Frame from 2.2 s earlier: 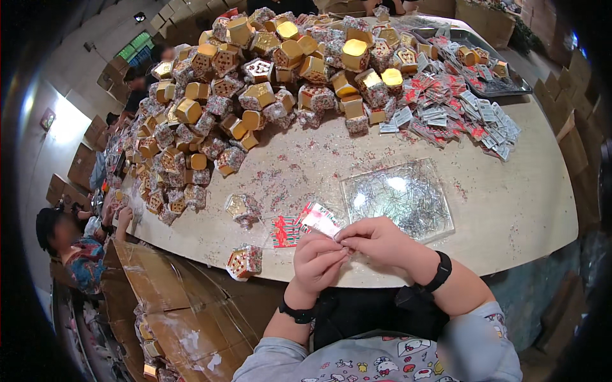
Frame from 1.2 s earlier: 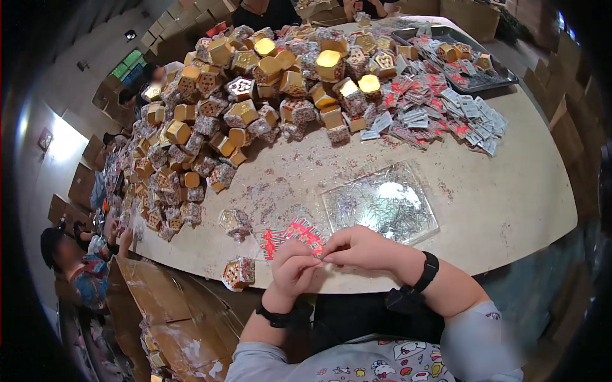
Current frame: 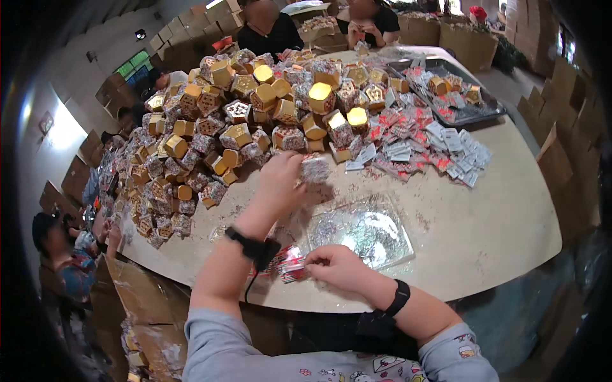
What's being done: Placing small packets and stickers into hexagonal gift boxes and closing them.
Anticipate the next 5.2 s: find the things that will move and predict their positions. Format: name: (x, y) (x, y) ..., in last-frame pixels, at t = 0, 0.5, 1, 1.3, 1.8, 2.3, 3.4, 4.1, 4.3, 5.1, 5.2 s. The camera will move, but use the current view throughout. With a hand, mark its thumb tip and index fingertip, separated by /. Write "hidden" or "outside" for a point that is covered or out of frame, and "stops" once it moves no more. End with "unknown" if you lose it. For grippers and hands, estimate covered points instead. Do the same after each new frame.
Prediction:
glittery gold house-shaped box: (312, 170) (279, 262) (283, 262) (279, 263) (278, 265) (280, 264) (283, 264) (210, 252) (206, 236) (211, 230) (211, 230)
red and white printed tag: (291, 263) (297, 264) (301, 261) (294, 253) (293, 254) (292, 251) (290, 250) (248, 266) (232, 251) stops
red and white printed tag: (269, 267) (269, 267) (269, 267) (269, 267) (269, 267) (269, 267) (269, 267) (269, 267) (269, 267) (258, 259) (260, 258)
glittery gold house-shaped box: (224, 241) (224, 241) (224, 241) (224, 241) (224, 241) (224, 241) (224, 241) (226, 233) (233, 218) stops
left hand: (303, 184)/(302, 158) (280, 276)/(262, 261) (283, 278)/(269, 265) (283, 279)/(269, 269) (283, 280)/(270, 272) (284, 279)/(270, 269) (288, 281)/(271, 267) (213, 268)/(197, 251) (213, 258)/(197, 238) (257, 270)/(256, 249) (258, 267)/(256, 247)
right hand: (306, 269)/(302, 266) (309, 271)/(306, 266) (308, 274)/(305, 268) (308, 273)/(304, 267) (307, 274)/(306, 273) (308, 274)/(304, 269) (301, 279)/(300, 273) (311, 266)/(314, 260) (339, 254)/(337, 250) (333, 247)/(336, 246) (333, 247)/(334, 244)

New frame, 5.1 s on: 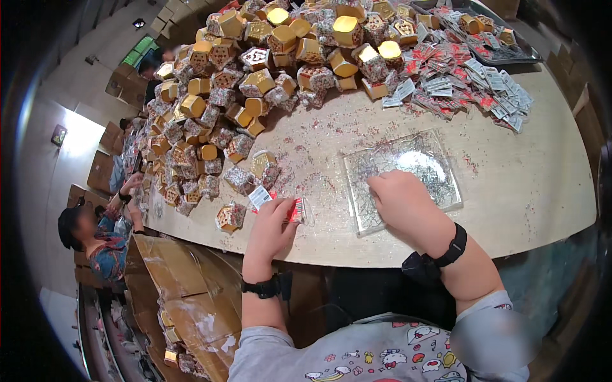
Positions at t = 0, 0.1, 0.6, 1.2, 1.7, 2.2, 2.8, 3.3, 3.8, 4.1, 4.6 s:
red and white printed tag: (295, 210) (297, 208) (303, 209) (299, 212) (278, 211) (272, 217) (276, 215) (275, 215) (280, 211) (280, 212) hidden
left hand: (294, 223)/(292, 200) (295, 220)/(292, 198) (298, 210)/(298, 202) (301, 216)/(299, 215) (314, 218)/(310, 220) (313, 214)/(309, 211) (313, 217)/(309, 211) (313, 215)/(310, 208) (314, 211)/(313, 205) stops
right hand: (377, 193)/(380, 191) (377, 193)/(378, 190) (379, 194)/(380, 192) (377, 177)/(378, 175) (389, 164)/(386, 158) (398, 167)/(395, 162) (409, 154)/(405, 157) (403, 166)/(403, 155) (384, 180)/(385, 178) (389, 177)/(389, 174) (390, 186)/(392, 184)

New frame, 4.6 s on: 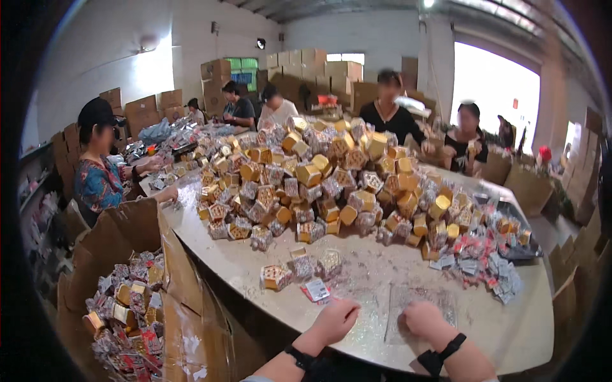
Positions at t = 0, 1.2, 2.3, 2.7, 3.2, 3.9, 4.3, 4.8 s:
left hand: (356, 313)/(358, 308) (356, 312)/(356, 306) (380, 309)/(388, 302) (376, 309)/(387, 300) (378, 307)/(388, 294) (380, 306)/(381, 296) (381, 308)/(383, 299) (380, 308)/(384, 302)
right hand: (409, 319)/(409, 318) (423, 315)/(423, 312) (410, 313)/(409, 310) (412, 310)/(408, 303) (407, 300)/(403, 293) (393, 301)/(394, 300) (388, 306)/(389, 303) (389, 307)/(391, 305)

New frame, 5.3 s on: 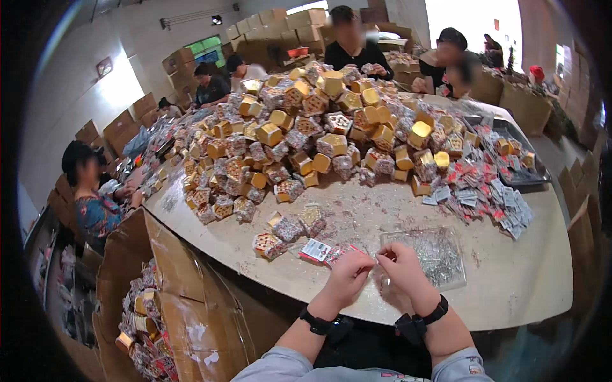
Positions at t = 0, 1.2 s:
red and white printed tag: (339, 256) (352, 264)
left hand: (368, 268)/(372, 263) (358, 268)/(357, 254)
right hand: (378, 257)/(380, 255) (364, 262)/(358, 261)

